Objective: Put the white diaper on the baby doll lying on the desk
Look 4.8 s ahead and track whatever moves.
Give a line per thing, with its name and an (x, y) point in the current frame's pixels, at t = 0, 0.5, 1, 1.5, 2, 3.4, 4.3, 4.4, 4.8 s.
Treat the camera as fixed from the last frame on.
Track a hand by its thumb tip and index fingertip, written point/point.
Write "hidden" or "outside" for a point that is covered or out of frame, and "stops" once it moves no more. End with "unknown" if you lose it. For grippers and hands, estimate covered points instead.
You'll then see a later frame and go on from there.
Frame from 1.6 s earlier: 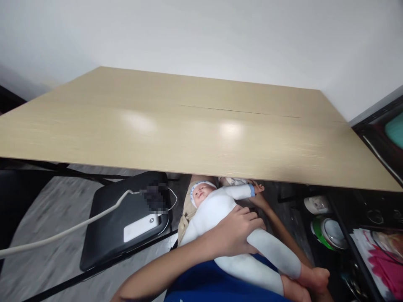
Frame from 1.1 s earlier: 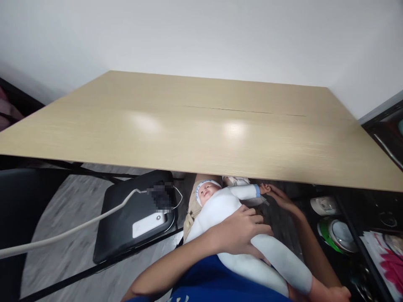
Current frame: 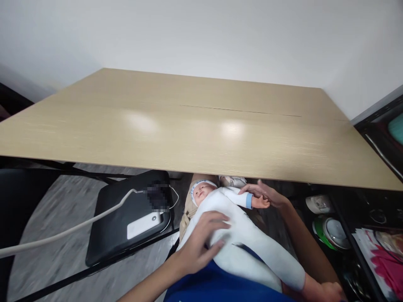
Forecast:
baby doll in white clothes: (224, 220) (222, 225) (230, 222) (234, 146) (229, 116) (227, 97) stops
white diaper: (233, 181) (233, 181) (233, 181) (233, 181) (233, 181) (233, 181) (233, 181) (233, 181) (237, 193)
left hand: (222, 242)/(229, 227) (199, 244)/(198, 227) (184, 226)/(184, 214) (210, 144)/(205, 139) (212, 115)/(201, 112) (198, 104)/(194, 101) (192, 111)/(190, 107) (194, 114)/(192, 109) (220, 199)/(221, 204)
right hand: (256, 182)/(241, 195) (242, 202)/(225, 189) (257, 184)/(250, 171) (261, 146)/(262, 140) (252, 123)/(254, 115) (257, 111)/(259, 106) (259, 122)/(266, 113) (257, 128)/(263, 118) (251, 192)/(250, 191)

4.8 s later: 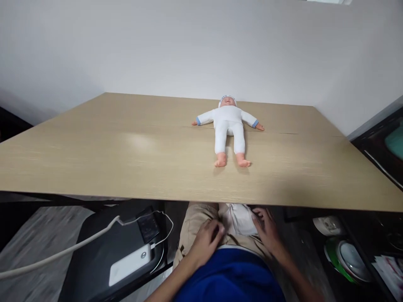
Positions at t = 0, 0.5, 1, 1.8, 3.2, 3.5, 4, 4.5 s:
baby doll in white clothes: (229, 120) (229, 120) (229, 120) (229, 120) (226, 117) (225, 106) (233, 108) (233, 108)
white diaper: (241, 220) (245, 239) (243, 186) (232, 192) (228, 195) (229, 173) (227, 152) (227, 150)
left hand: (222, 229)/(223, 233) (246, 240)/(245, 238) (230, 219)/(228, 196) (225, 222)/(223, 222) (238, 140)/(246, 138) (235, 124)/(243, 116) (234, 115)/(237, 106) (234, 115)/(237, 106)
right hand: (255, 217)/(254, 215) (253, 232)/(247, 226) (263, 217)/(261, 212) (231, 194)/(230, 181) (218, 186)/(217, 167) (216, 161)/(216, 147) (214, 138)/(215, 131) unknown

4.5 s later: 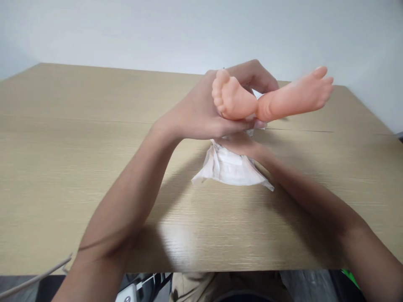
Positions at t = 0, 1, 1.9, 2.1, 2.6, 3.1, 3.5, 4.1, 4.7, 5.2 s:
baby doll in white clothes: (252, 99) (236, 121) (231, 132) stops
white diaper: (234, 164) (234, 163) (232, 182) (234, 186) (235, 142) (231, 139) (227, 141) (230, 151) stops
left hand: (267, 126)/(273, 102) (202, 178)/(218, 170) (214, 204)/(219, 192) (212, 202)/(215, 197) (221, 114)/(216, 123) (223, 107)/(209, 123) (220, 106)/(211, 125) (261, 135)/(253, 128) (254, 139)/(253, 122) (254, 142)/(255, 125)

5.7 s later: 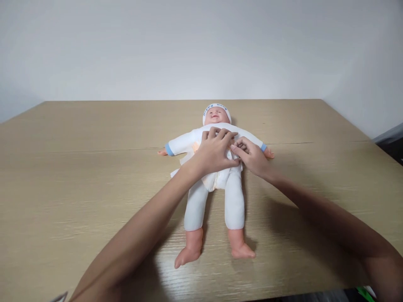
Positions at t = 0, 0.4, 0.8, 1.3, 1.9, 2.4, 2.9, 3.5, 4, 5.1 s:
white diaper: (216, 176) (217, 176) (215, 165) (220, 166) (216, 172) (214, 170) (216, 168) (214, 168) (217, 167) (215, 171)
left hand: (237, 160)/(237, 138) (237, 157)/(237, 134) (185, 162)/(190, 151) (188, 170)/(179, 173) (179, 152)/(172, 167) (197, 136)/(196, 155) (197, 148)/(196, 149) (207, 210)/(207, 214) (214, 187)/(201, 195) (210, 189)/(203, 179)
right hand: (231, 148)/(234, 151) (239, 169)/(228, 148) (237, 162)/(228, 143) (197, 145)/(193, 139) (192, 164)/(205, 169) (197, 144)/(211, 152) (203, 146)/(214, 149) (217, 229)/(211, 226) (229, 192)/(226, 186) (229, 187)/(233, 182)

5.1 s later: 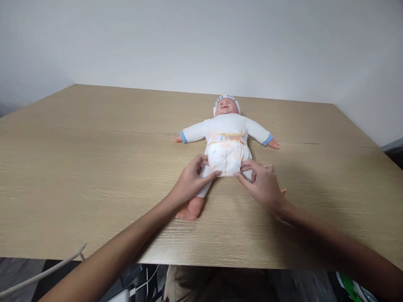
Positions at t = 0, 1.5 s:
left hand: (220, 171)/(214, 163) (224, 174)/(220, 169)

